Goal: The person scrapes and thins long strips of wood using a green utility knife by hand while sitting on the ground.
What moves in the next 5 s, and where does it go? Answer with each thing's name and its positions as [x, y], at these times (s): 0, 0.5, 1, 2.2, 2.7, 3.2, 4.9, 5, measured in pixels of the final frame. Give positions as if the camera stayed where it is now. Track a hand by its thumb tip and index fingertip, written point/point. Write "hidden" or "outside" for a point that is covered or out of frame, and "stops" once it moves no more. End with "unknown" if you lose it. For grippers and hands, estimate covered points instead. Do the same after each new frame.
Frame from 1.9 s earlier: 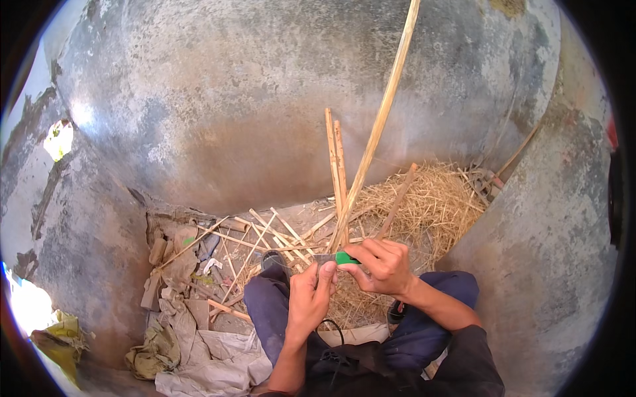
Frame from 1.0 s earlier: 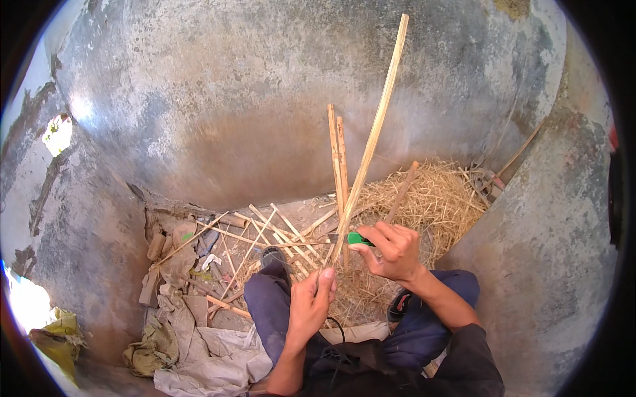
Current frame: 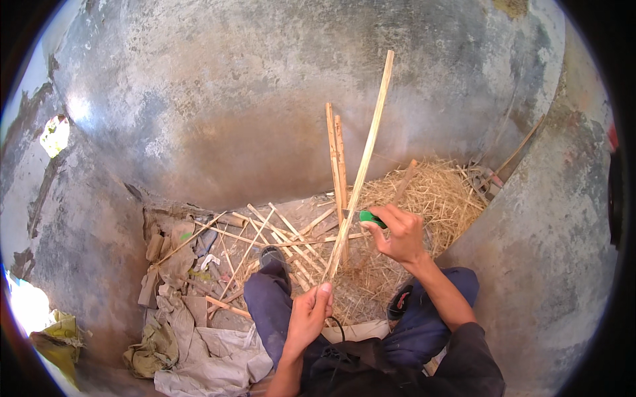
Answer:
green utility knife: [371, 217] [377, 226] [401, 207] [409, 202] [395, 214] [382, 233] [421, 165] [411, 177]
long pale wood strip: [362, 179] [374, 176] [362, 175] [367, 175] [387, 190] [376, 173] [355, 217] [353, 209]
left hand: [327, 285]/[329, 306] [323, 289]/[322, 304] [316, 285]/[313, 294] [307, 289]/[310, 310] [319, 282]/[304, 268] [340, 268]/[349, 273] [320, 300]/[326, 310] [318, 296]/[326, 307]
right hand: [365, 222]/[371, 213] [365, 233]/[364, 223] [379, 206]/[374, 206] [392, 200]/[393, 200] [368, 223]/[364, 222] [368, 245]/[373, 233] [414, 163]/[418, 166] [404, 181]/[406, 181]

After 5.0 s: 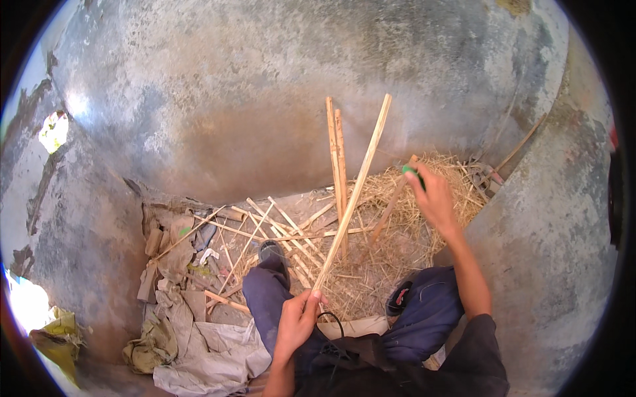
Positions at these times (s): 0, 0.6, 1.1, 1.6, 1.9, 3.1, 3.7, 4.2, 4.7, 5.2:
green utility knife: [412, 173] [359, 266] [359, 270] [361, 263] [372, 241] [419, 185] [416, 203] [417, 201] [370, 266] [365, 274]
long pale wood strip: [353, 203] [374, 192] [374, 194] [367, 199] [365, 204] [355, 209] [366, 237] [372, 229] [380, 214] [380, 212]
left hand: [317, 292]/[325, 302] [337, 281]/[344, 293] [335, 287]/[342, 303] [331, 293]/[337, 308] [328, 298]/[334, 314] [310, 292]/[314, 310] [324, 292]/[327, 299] [330, 289]/[337, 287] [347, 282]/[345, 271] [350, 281]/[349, 273]
right hand: [405, 176]/[408, 176] [351, 275]/[359, 264] [354, 277]/[361, 263] [358, 269]/[366, 255] [365, 248]/[372, 236] [405, 188]/[404, 189] [392, 199]/[388, 204] [405, 201]/[401, 192] [361, 274]/[370, 261] [359, 282]/[367, 268]

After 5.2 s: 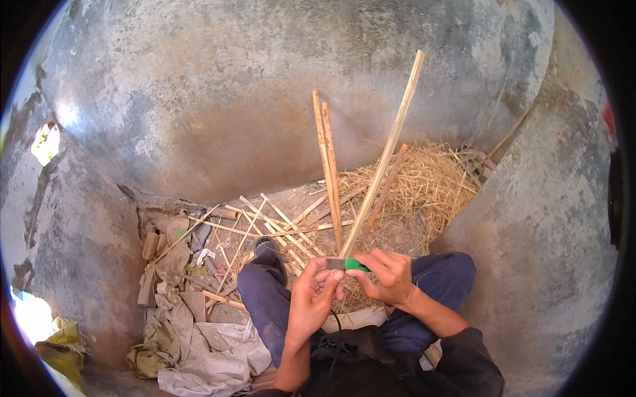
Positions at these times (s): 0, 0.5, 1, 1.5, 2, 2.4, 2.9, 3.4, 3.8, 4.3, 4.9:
green utility knife: [356, 264] [365, 253] [380, 214] [433, 124] [401, 181] [405, 190] [413, 191] [440, 178] [424, 186] [366, 257] [385, 223]
long pale wood strip: [368, 201] [371, 203] [358, 224] [335, 240] [341, 238] [351, 239] [355, 241] [379, 221] [382, 199] stops
left hand: [341, 272]/[339, 264] [339, 275]/[340, 273] [328, 293]/[329, 291] [308, 308]/[310, 306] [307, 291]/[311, 293] [316, 291]/[318, 289] [332, 273]/[337, 271] [322, 293]/[321, 278] [323, 285]/[327, 275] [334, 278]/[340, 267] [335, 280]/[339, 271]
right hand: [351, 272]/[357, 259] [360, 258]/[366, 245] [373, 218]/[379, 207] [423, 124]/[428, 129] [385, 171]/[379, 177] [387, 188]/[382, 190] [398, 187]/[388, 184] [430, 164]/[419, 162] [422, 187]/[414, 182] [353, 268]/[365, 251] [382, 223]/[390, 213]

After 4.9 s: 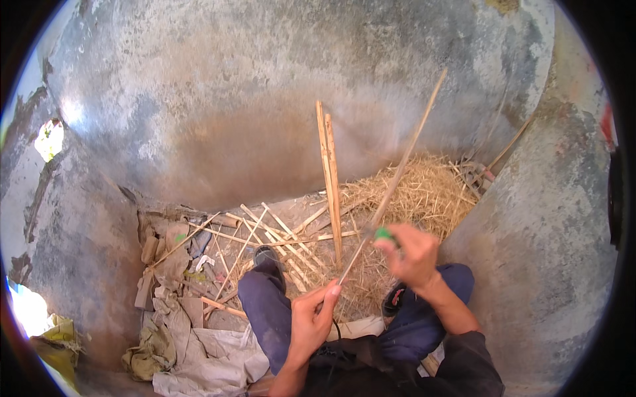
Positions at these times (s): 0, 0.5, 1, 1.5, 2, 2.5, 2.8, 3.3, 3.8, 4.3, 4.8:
green utility knife: [385, 234] [372, 254] [370, 253] [441, 164] [415, 206] [416, 209] [400, 233] [360, 269] [365, 255] [382, 177] [428, 145]
long pale wood strip: [384, 206] [376, 205] [377, 213] [360, 240] [364, 243] [361, 240] [364, 232] [366, 223] [359, 227] [334, 254] [321, 264]
left hand: [335, 289]/[339, 281] [329, 293]/[343, 291] [338, 293]/[337, 283] [316, 317]/[323, 315] [317, 311]/[328, 312] [323, 290]/[313, 282] [331, 288]/[327, 283] [343, 282]/[337, 273] [339, 285]/[338, 282] [320, 301]/[324, 300] [307, 309]/[304, 312]
right hand: [382, 234]/[390, 225] [363, 258]/[372, 246] [362, 257]/[370, 247] [429, 159]/[427, 164] [395, 203]/[388, 202] [394, 206]/[391, 212] [386, 236]/[386, 231] [353, 277]/[359, 263] [361, 257]/[367, 244] [375, 180]/[378, 174] [416, 139]/[417, 145]

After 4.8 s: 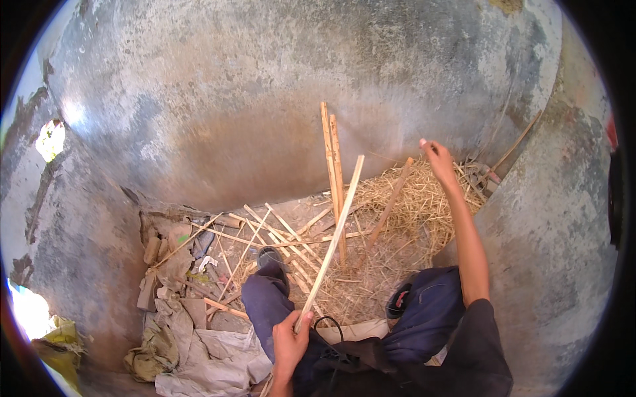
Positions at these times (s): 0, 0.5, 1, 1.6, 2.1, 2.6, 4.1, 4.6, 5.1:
green utility knife: [430, 147] [404, 194] [400, 206] [372, 259] [378, 247] [396, 188] [365, 258] [413, 181] [383, 228]
long pale wood strip: [324, 268] [349, 260] [341, 266] [350, 257] [349, 262] [337, 279] [338, 279] [335, 297] [308, 295]
left hand: [310, 314]/[307, 317] [328, 299]/[321, 296] [340, 286]/[331, 268] [343, 280]/[338, 271] [344, 280]/[341, 272] [333, 293]/[332, 287] [335, 295]/[335, 298] [327, 315]/[327, 319] [308, 302]/[309, 307]
right hand: [417, 140]/[418, 146] [384, 190]/[377, 194] [376, 208]/[373, 213] [362, 267]/[371, 253] [366, 254]/[375, 242] [383, 193]/[389, 188] [359, 262]/[364, 251] [405, 183]/[409, 185] [373, 231]/[377, 219]

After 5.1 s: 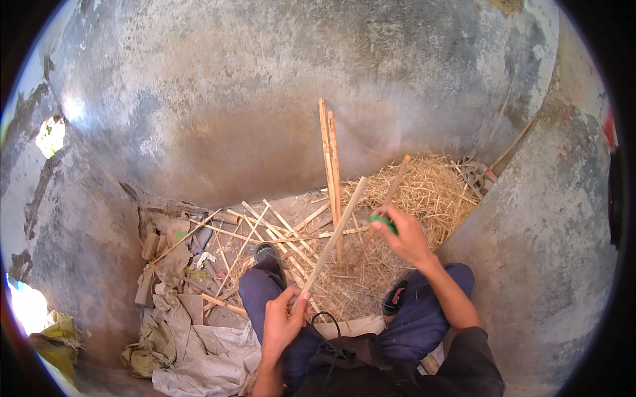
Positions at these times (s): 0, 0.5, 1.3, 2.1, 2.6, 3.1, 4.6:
green utility knife: [384, 222] [389, 236] [357, 268] [371, 213] [392, 205] [350, 269] [353, 270]
long pale wood strip: [307, 288] [333, 290] [332, 279] [318, 292] [312, 295] [327, 280] [333, 285]
left hand: [307, 295]/[307, 300] [335, 291]/[337, 292] [338, 275]/[344, 284] [321, 293]/[326, 305] [316, 292]/[321, 306] [332, 281]/[336, 290] [336, 282]/[338, 285]
right hand: [373, 225]/[377, 213] [364, 238]/[360, 236] [352, 275]/[356, 262] [364, 217]/[369, 209] [382, 209]/[385, 200] [346, 278]/[350, 265] [347, 276]/[353, 266]

